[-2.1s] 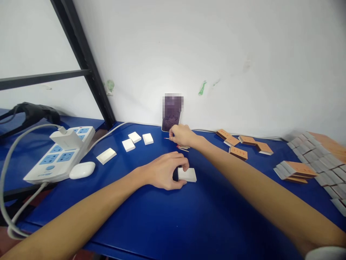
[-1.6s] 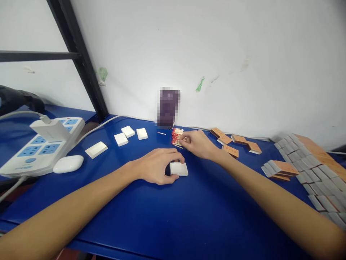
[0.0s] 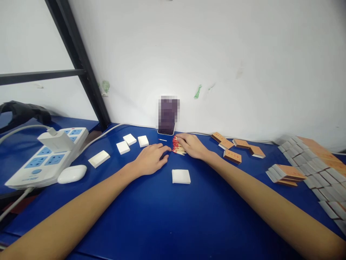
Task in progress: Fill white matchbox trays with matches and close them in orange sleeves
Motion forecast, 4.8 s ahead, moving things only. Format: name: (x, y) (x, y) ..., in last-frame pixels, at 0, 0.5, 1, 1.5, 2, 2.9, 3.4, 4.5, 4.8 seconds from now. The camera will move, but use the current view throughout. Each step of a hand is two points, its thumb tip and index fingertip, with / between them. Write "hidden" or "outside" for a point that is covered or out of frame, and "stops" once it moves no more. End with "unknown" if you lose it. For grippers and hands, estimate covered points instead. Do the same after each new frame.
pile of red-tipped matches: (179, 145) (179, 150) (182, 155) stops
left hand: (168, 156)/(171, 151) (168, 155)/(172, 151) (176, 178)/(171, 171) (176, 169)/(174, 169) (176, 169)/(176, 169) (178, 170)/(178, 171) (175, 172)/(177, 170) (177, 173)/(175, 174) (177, 171)/(176, 169)
right hand: (178, 137)/(174, 141) (178, 142)/(173, 142) (186, 148)/(179, 144) (190, 165)/(189, 167) (190, 168)/(191, 170) (189, 168)/(189, 170) stops

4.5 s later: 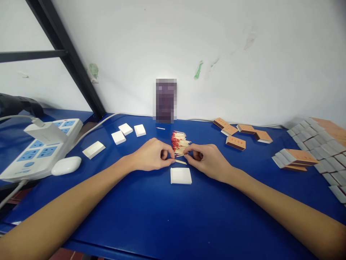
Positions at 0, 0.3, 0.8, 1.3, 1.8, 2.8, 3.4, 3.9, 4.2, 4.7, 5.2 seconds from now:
left hand: (175, 161)/(173, 162) (175, 159)/(173, 158) (174, 155)/(171, 156) (175, 162)/(172, 162) (175, 163)/(172, 164) (173, 155)/(176, 156) (174, 155)/(175, 154) (173, 154)/(175, 154) (174, 155)/(175, 155) (173, 158)/(174, 159) (173, 153)/(174, 154)
right hand: (187, 156)/(185, 157) (186, 156)/(185, 158) (185, 159)/(185, 160) (188, 157)/(188, 160) (186, 159)/(188, 164) (187, 155)/(186, 157) (188, 155)/(187, 159) (187, 154)/(186, 156) (188, 155)/(186, 157) (188, 157)/(188, 160) (188, 154)/(186, 157)

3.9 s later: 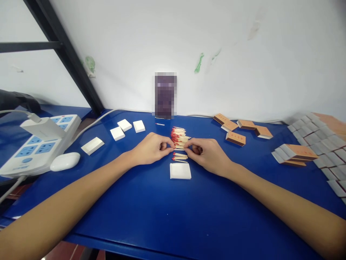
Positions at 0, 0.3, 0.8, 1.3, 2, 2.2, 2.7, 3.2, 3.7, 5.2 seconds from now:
left hand: (173, 150)/(174, 150) (173, 150)/(174, 151) (172, 153)/(173, 155) (172, 149)/(173, 150) (172, 149)/(174, 151) (172, 150)/(174, 150) (173, 151)/(175, 153) (171, 153)/(175, 155) (176, 160)/(177, 154) (172, 151)/(177, 152)
right hand: (187, 150)/(185, 152) (187, 151)/(186, 152) (187, 153)/(187, 156) (187, 150)/(185, 153) (186, 150)/(184, 152) (186, 150)/(184, 153) (185, 151)/(185, 153) (186, 152)/(186, 157) (183, 157)/(185, 158) (182, 156)/(183, 155)

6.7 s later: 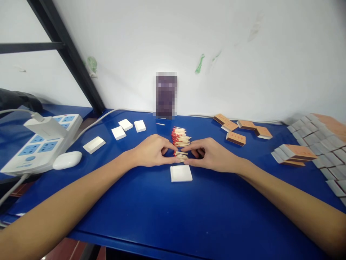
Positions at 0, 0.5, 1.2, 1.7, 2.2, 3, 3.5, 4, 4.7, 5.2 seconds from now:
small bunch of matches: (181, 156) (179, 155) (180, 155) (181, 152) (181, 152) (180, 177) stops
left hand: (181, 161)/(178, 155) (181, 158)/(177, 157) (179, 157)/(176, 156) (178, 154)/(174, 154) (177, 155)/(175, 153) (176, 186)/(176, 178) (175, 184)/(175, 178) (176, 181)/(175, 175) (177, 187)/(172, 163) (178, 188)/(168, 165)
right hand: (183, 161)/(181, 156) (183, 157)/(180, 159) (184, 155)/(184, 160) (185, 154)/(182, 157) (186, 154)/(186, 159) (188, 177)/(206, 185) (189, 175)/(204, 187) (191, 177)/(191, 182) (189, 155)/(192, 160) (192, 165)/(197, 171)

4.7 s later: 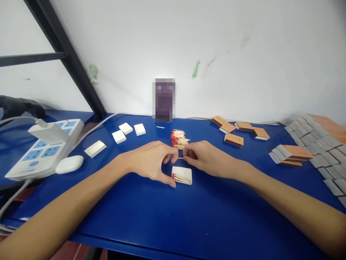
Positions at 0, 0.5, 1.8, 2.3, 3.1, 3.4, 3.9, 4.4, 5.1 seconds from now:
left hand: (177, 189)/(171, 166) (177, 190)/(168, 167) (169, 158)/(172, 154) (170, 155)/(174, 153) (170, 156)/(176, 157) (170, 152)/(173, 153) (172, 153)/(176, 154) (172, 152)/(177, 149) (172, 153)/(177, 153)
right hand: (188, 158)/(191, 162) (190, 167)/(196, 173) (187, 153)/(187, 156) (190, 154)/(191, 155) (187, 152)/(188, 154) (186, 152)/(183, 152) (187, 153)/(187, 155) (188, 152)/(184, 152) (188, 154)/(183, 156)

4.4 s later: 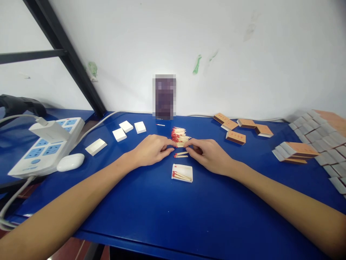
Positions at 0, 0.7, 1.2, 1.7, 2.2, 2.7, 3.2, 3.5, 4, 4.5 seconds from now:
left hand: (173, 150)/(178, 147) (173, 150)/(178, 151) (171, 148)/(176, 147) (171, 149)/(177, 147) (170, 149)/(176, 150) (170, 149)/(178, 150) (169, 149)/(178, 150) (171, 149)/(178, 149) (180, 158)/(177, 152) (180, 156)/(178, 154)
right hand: (189, 149)/(185, 150) (188, 151)/(183, 153) (189, 150)/(181, 147) (189, 149)/(182, 146) (191, 148)/(186, 149) (195, 147)/(187, 148) (194, 149)/(184, 150) (191, 152)/(182, 151) (186, 155)/(181, 153) (183, 155)/(184, 158)

